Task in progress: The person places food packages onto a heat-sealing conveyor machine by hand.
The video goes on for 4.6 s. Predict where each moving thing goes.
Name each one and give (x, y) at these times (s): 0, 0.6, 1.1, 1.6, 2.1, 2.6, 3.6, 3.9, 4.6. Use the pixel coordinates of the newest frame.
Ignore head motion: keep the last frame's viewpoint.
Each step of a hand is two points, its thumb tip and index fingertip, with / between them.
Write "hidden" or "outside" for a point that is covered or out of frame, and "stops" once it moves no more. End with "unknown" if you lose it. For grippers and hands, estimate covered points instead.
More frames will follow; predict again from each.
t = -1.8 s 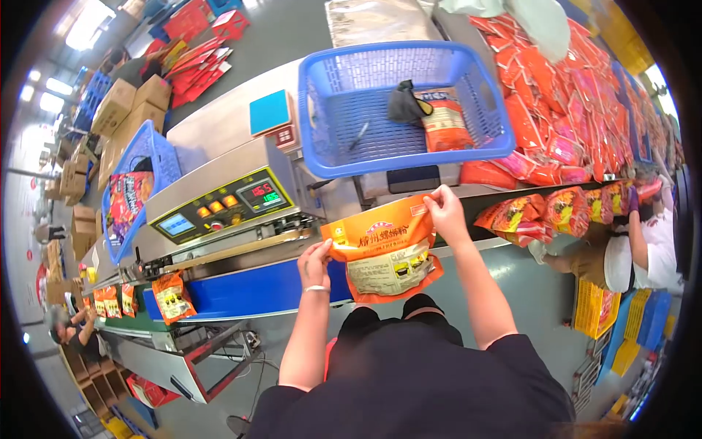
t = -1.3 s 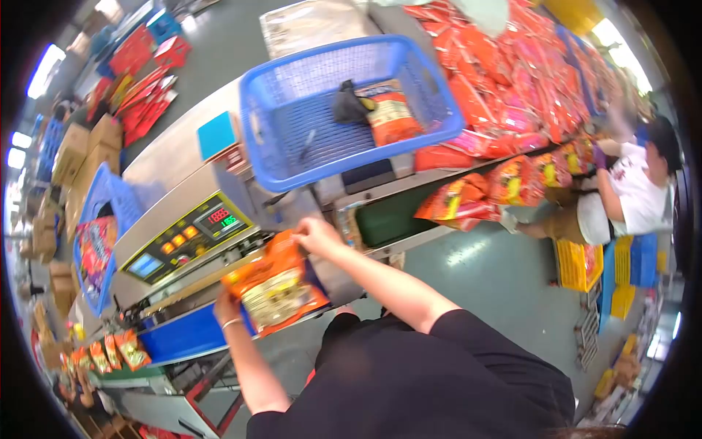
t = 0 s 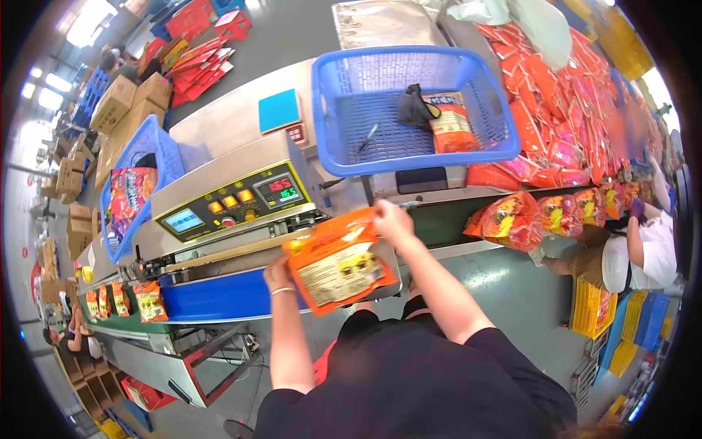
orange noodle pouch: (338, 263) (178, 308) (178, 308) (178, 308) (178, 308) (178, 308) (178, 308) (178, 308) hidden
orange noodle pouch: (508, 221) (497, 229) (388, 256) (297, 275) (250, 295) (250, 295) (250, 295) (250, 295) hidden
orange noodle pouch: (560, 214) (560, 214) (560, 214) (560, 214) (519, 228) (391, 250) (138, 303) stops
orange noodle pouch: (590, 206) (590, 206) (590, 206) (590, 206) (590, 206) (590, 206) (526, 230) (414, 250) (321, 275)
left hand: (285, 253)/(285, 252) (464, 246)/(466, 236) (334, 240)/(334, 239) (245, 264)/(245, 264) (458, 250)/(460, 245) (332, 241)/(330, 241) (448, 258)/(448, 252) (340, 248)/(340, 245) (297, 246)/(292, 241)
right hand: (372, 215)/(377, 211) (526, 227)/(525, 221) (431, 204)/(434, 206) (359, 216)/(363, 212) (526, 237)/(526, 233) (423, 202)/(428, 202) (524, 237)/(526, 232) (444, 204)/(446, 204) (466, 209)/(464, 192)

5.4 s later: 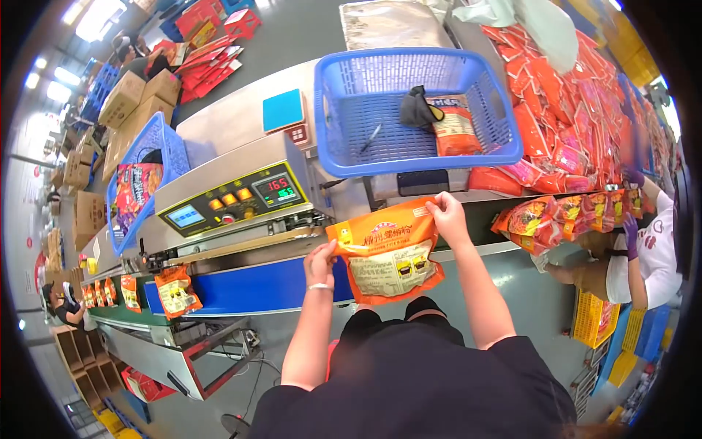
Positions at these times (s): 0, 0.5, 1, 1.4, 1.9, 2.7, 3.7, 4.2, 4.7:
orange noodle pouch: (388, 252) (316, 263) (151, 296) (151, 296) (151, 296) (151, 296) hidden hidden hidden
orange noodle pouch: (531, 223) (531, 223) (527, 229) (409, 252) (319, 263) (140, 292) (140, 292) (140, 292) hidden
orange noodle pouch: (573, 215) (573, 215) (573, 215) (573, 215) (573, 215) (539, 240) (299, 267) (157, 297) (157, 297)
orange noodle pouch: hidden hidden hidden (568, 215) (568, 215) (568, 215) (568, 215) (511, 231) (366, 256)
left hand: (334, 242)/(334, 242) (261, 257)/(261, 259) (471, 245)/(476, 238) (342, 250)/(342, 247) (269, 257)/(269, 254) (437, 263)/(441, 258) (244, 261)/(246, 260) (441, 247)/(443, 240) (328, 242)/(327, 241)
right hand: (429, 204)/(434, 206) (349, 223)/(349, 217) (535, 233)/(535, 226) (445, 203)/(451, 204) (351, 220)/(355, 214) (521, 234)/(525, 231) (349, 219)/(349, 210) (507, 240)/(509, 237) (420, 202)/(424, 203)

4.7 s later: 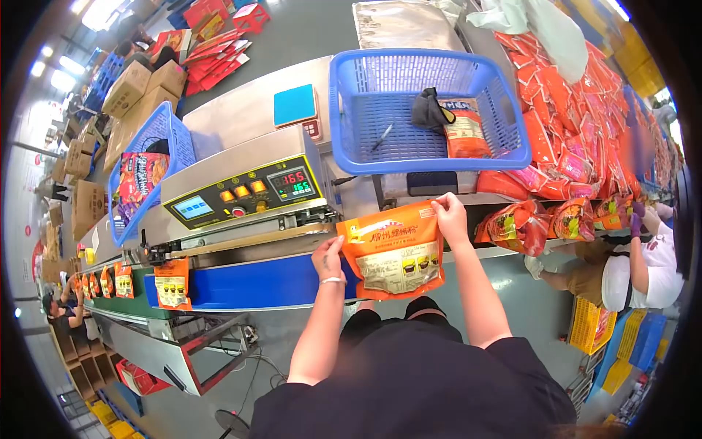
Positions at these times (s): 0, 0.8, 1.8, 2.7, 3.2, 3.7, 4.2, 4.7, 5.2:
orange noodle pouch: (393, 252) (137, 291) (137, 291) (137, 291) (137, 291) hidden hidden hidden hidden
orange noodle pouch: (516, 226) (500, 229) (368, 256) (246, 284) (246, 284) hidden hidden hidden hidden
orange noodle pouch: (571, 219) (571, 219) (571, 219) (487, 236) (390, 255) (301, 267) (211, 279) (137, 285) (137, 285)
orange noodle pouch: hidden hidden (576, 218) (576, 218) (576, 218) (576, 218) (551, 237) (435, 263) (366, 258)
left hand: (340, 239)/(338, 238) (464, 246)/(457, 233) (323, 236)/(321, 237) (457, 256)/(456, 252) (339, 236)/(338, 237) (254, 255)/(248, 250) (493, 234)/(492, 227) (364, 268)/(364, 266) (330, 236)/(329, 237)
right hand: (433, 202)/(436, 204) (524, 226)/(523, 213) (412, 210)/(418, 210) (520, 231)/(521, 228) (429, 206)/(434, 207) (369, 216)/(370, 209) (543, 228)/(541, 222) (442, 236)/(447, 235) (419, 209)/(425, 213)

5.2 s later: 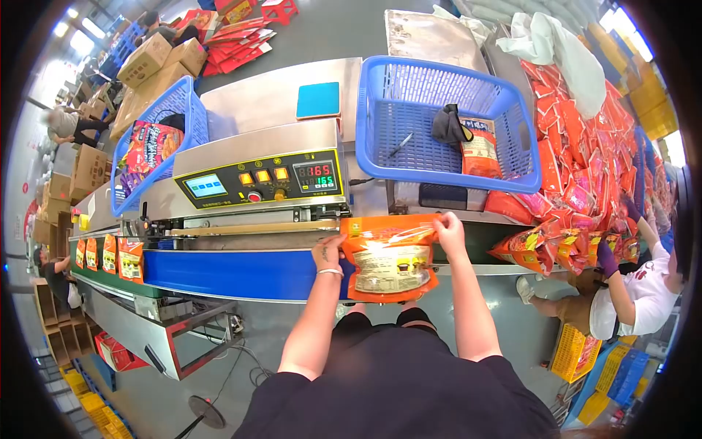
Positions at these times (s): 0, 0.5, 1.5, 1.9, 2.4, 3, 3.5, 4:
orange noodle pouch: (389, 259) (172, 263) (172, 263) (172, 263) hidden hidden hidden hidden
orange noodle pouch: (528, 249) (528, 249) (406, 254) (169, 262) (169, 262) (169, 262) (169, 262) hidden
orange noodle pouch: hidden (528, 243) (528, 243) (528, 243) (521, 252) (396, 256) (309, 269) (257, 273)
orange noodle pouch: hidden hidden (567, 244) (567, 244) (567, 244) (567, 244) (567, 244) (520, 256)
left hand: (342, 235)/(340, 235) (252, 240)/(250, 239) (346, 234)/(343, 235) (265, 242)/(265, 239) (472, 249)/(477, 247) (342, 236)/(340, 237) (283, 237)/(279, 232) (443, 258)/(445, 256)
right hand: (432, 220)/(436, 224) (406, 221)/(408, 219) (434, 214)/(440, 216) (406, 219)/(403, 209) (530, 262)/(533, 257) (430, 213)/(437, 214) (444, 224)/(443, 210) (523, 252)/(528, 252)

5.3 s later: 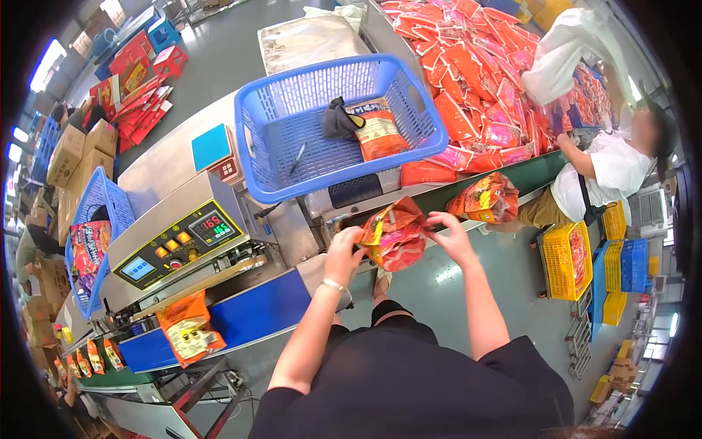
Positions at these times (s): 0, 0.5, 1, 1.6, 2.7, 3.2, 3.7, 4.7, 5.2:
orange noodle pouch: (394, 235) (346, 266) (335, 280) (313, 284) (171, 346) (91, 358) stops
orange noodle pouch: (486, 200) (486, 200) (486, 200) (486, 200) (344, 270) (312, 304) (245, 337) (244, 335) (271, 293)
left hand: (359, 250)/(358, 239) (316, 290)/(317, 287) (304, 305)/(304, 302) (264, 293)/(265, 293) (179, 309)/(174, 308) (325, 286)/(322, 275) (294, 304)/(288, 293) (271, 298)/(272, 295) (266, 268)/(267, 268)
right hand: (434, 231)/(432, 222) (385, 248)/(384, 241) (335, 308)/(322, 301) (348, 225)/(354, 227) (368, 227)/(371, 198) (391, 238)/(375, 233) (327, 285)/(319, 278) (336, 249)/(340, 247) (339, 218)/(347, 221)

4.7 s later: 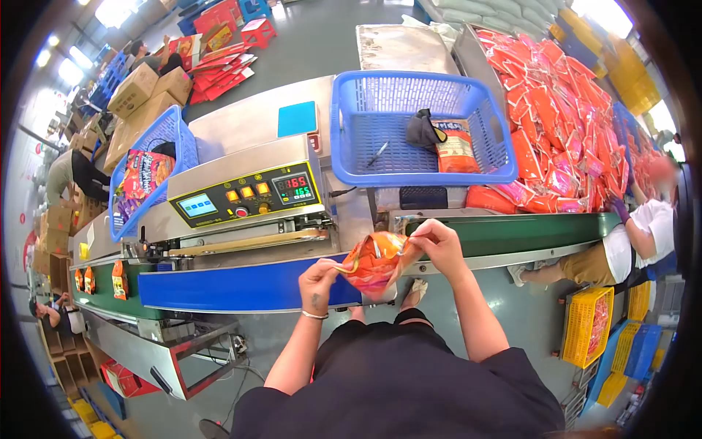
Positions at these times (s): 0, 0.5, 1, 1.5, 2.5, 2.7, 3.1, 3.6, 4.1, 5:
orange noodle pouch: (376, 263) (359, 259) (291, 272) (214, 280) (141, 279) (130, 280) (119, 317) (129, 329) (136, 322) (54, 296)
left hand: (334, 268)/(337, 265) (328, 243)/(327, 243) (253, 253)/(256, 254) (205, 274)/(187, 273) (119, 278)/(121, 279) (109, 287)/(107, 287) (95, 333)/(92, 329) (99, 349)/(93, 346) (105, 342)/(102, 339) (145, 328)/(146, 326)
right hand: (413, 238)/(417, 237) (410, 216)/(416, 221) (337, 226)/(345, 224) (386, 257)/(391, 258) (257, 328)/(260, 330) (212, 315)/(213, 317) (94, 307)/(94, 292) (99, 302)/(102, 303) (108, 303)/(108, 297) (148, 300)/(150, 297)

